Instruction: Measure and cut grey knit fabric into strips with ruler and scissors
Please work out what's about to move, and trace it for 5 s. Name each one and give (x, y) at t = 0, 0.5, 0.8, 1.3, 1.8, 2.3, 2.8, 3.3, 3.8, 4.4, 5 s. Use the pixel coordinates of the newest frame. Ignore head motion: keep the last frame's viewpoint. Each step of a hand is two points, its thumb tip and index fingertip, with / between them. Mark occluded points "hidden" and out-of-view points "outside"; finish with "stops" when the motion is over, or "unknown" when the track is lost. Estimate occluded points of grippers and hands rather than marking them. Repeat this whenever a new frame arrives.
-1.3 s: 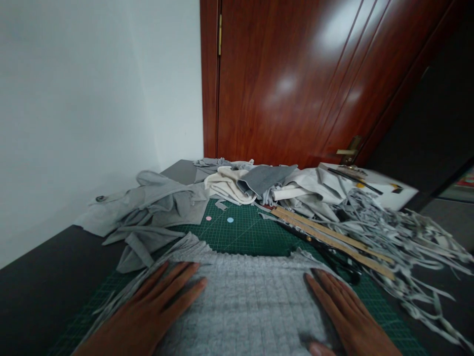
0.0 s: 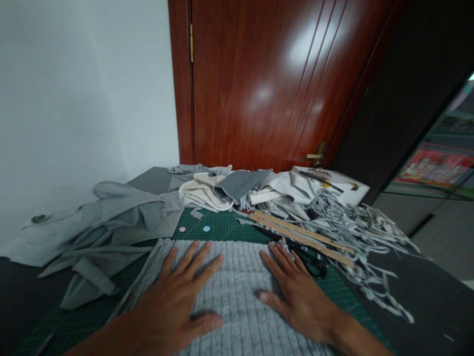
grey ribbed knit fabric: (237, 297) (239, 297) (238, 297) (228, 295) (226, 303) stops
wooden ruler: (300, 238) (300, 238) (300, 238) (300, 239) (295, 218) (214, 301) (213, 295) (215, 305) stops
left hand: (219, 319)/(223, 261) (221, 314)/(226, 261) (237, 323)/(240, 271) (232, 305)/(236, 259) (210, 321)/(225, 284) (222, 261)/(219, 235) (224, 292)/(219, 255) outside/(229, 266) outside/(229, 275) outside/(224, 280) (221, 353)/(225, 263)
right hand: (261, 297)/(262, 255) (281, 257)/(276, 241) (315, 246)/(310, 248) (313, 245)/(316, 252) (308, 232)/(313, 240) (215, 306)/(215, 337) outside/(233, 302) outside/(234, 300) outside/(232, 302) outside/(233, 302) outside/(238, 302)

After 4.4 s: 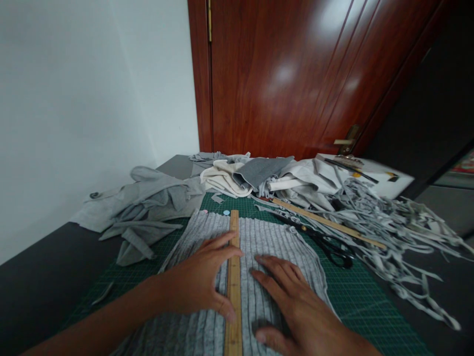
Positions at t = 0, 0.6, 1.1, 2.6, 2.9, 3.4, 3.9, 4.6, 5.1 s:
wooden ruler: (234, 277) (237, 278) (240, 277) (246, 278) stops
light blue tailor's chalk: (227, 213) (227, 213) (227, 213) (240, 244) (249, 352) hidden hidden hidden (244, 306)
left hand: (238, 325)/(243, 257) (242, 316)/(244, 243) (243, 320)/(241, 240) (248, 341)/(243, 242) (245, 353)/(241, 242) (247, 355)/(242, 241) outside/(241, 243) stops
right hand: (259, 341)/(251, 277) (268, 345)/(256, 278) (271, 343)/(256, 276) (241, 241)/(243, 243) outside/(252, 348) outside outside (253, 353)/(252, 341) (249, 318)/(248, 307)

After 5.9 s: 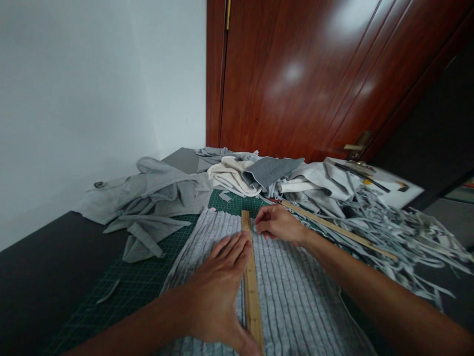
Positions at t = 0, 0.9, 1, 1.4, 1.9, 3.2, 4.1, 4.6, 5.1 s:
light blue tailor's chalk: (255, 228) (253, 234) (254, 235) hidden hidden (254, 236) hidden hidden (271, 343)
right hand: (257, 231)/(257, 227) (251, 230)/(254, 229) (251, 232)/(254, 230) (244, 212)/(246, 209) (243, 220)/(245, 217) (254, 231)/(256, 231) (266, 307)/(264, 311) unknown

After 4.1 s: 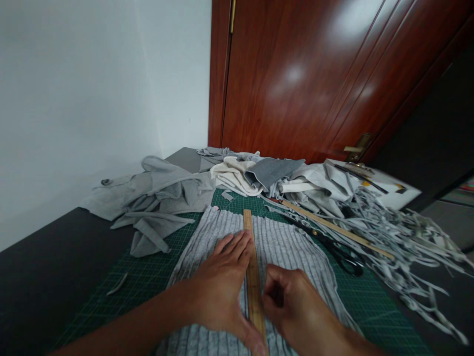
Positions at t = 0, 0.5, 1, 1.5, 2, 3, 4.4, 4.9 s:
light blue tailor's chalk: hidden hidden (273, 333) (267, 323) hidden hidden (254, 226) (257, 214)
left hand: outside/(256, 241) outside/(254, 241) (266, 354)/(256, 242) (264, 354)/(257, 242) (264, 354)/(256, 240) (265, 353)/(256, 241) (261, 351)/(255, 239) (261, 348)/(256, 239)

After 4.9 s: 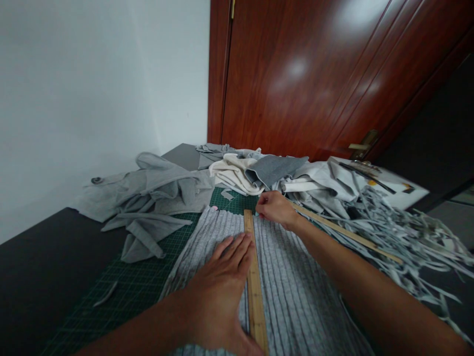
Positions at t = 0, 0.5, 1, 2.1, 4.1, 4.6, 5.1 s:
light blue tailor's chalk: (258, 215) (257, 213) hidden outside hidden (283, 277) (259, 234)
right hand: (250, 209)/(252, 205) (251, 206)/(253, 200) (255, 225)/(256, 226) outside outside (284, 278)/(286, 277) (256, 230)/(257, 232)

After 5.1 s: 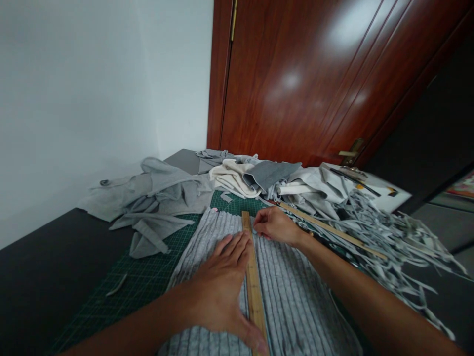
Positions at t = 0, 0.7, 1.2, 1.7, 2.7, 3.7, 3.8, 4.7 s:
grey ribbed knit fabric: (265, 279) (265, 279) (265, 279) (265, 279) (265, 279) (261, 304) (262, 305) (290, 332)
wooden ruler: (252, 278) (252, 278) (249, 274) (244, 274) (187, 248) (145, 239) stops
black tailor's scissors: (322, 238) (322, 238) (322, 238) (334, 241) (346, 248) (379, 258) (376, 259) (394, 283)
light blue tailor's chalk: (256, 232) (259, 204) (262, 206) stops
left hand: (266, 354)/(254, 242) (264, 351)/(257, 241) (269, 333)/(258, 271) (249, 273)/(247, 246) (211, 225)/(223, 217) (224, 271)/(214, 255) (223, 271)/(216, 264) (258, 349)/(256, 295)
right hand: (254, 229)/(255, 230) (252, 202)/(254, 198) (283, 209)/(280, 209) (337, 253)/(327, 245) (347, 261)/(324, 243) (326, 256)/(323, 242) (322, 258)/(320, 245) (319, 270)/(325, 256)

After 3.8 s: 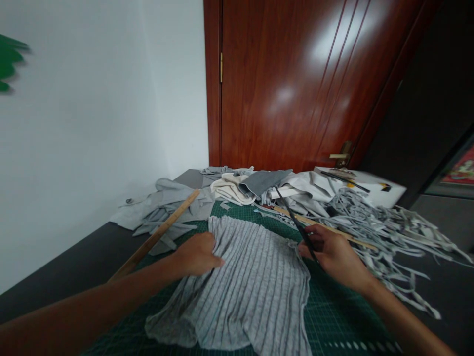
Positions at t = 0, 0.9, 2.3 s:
grey ribbed knit fabric: (244, 282) (257, 292) (243, 185)
left hand: (219, 262)/(213, 256) (234, 302)/(240, 275) (244, 187)/(240, 162)
right hand: (298, 247)/(300, 237) (289, 252)/(301, 244) unknown

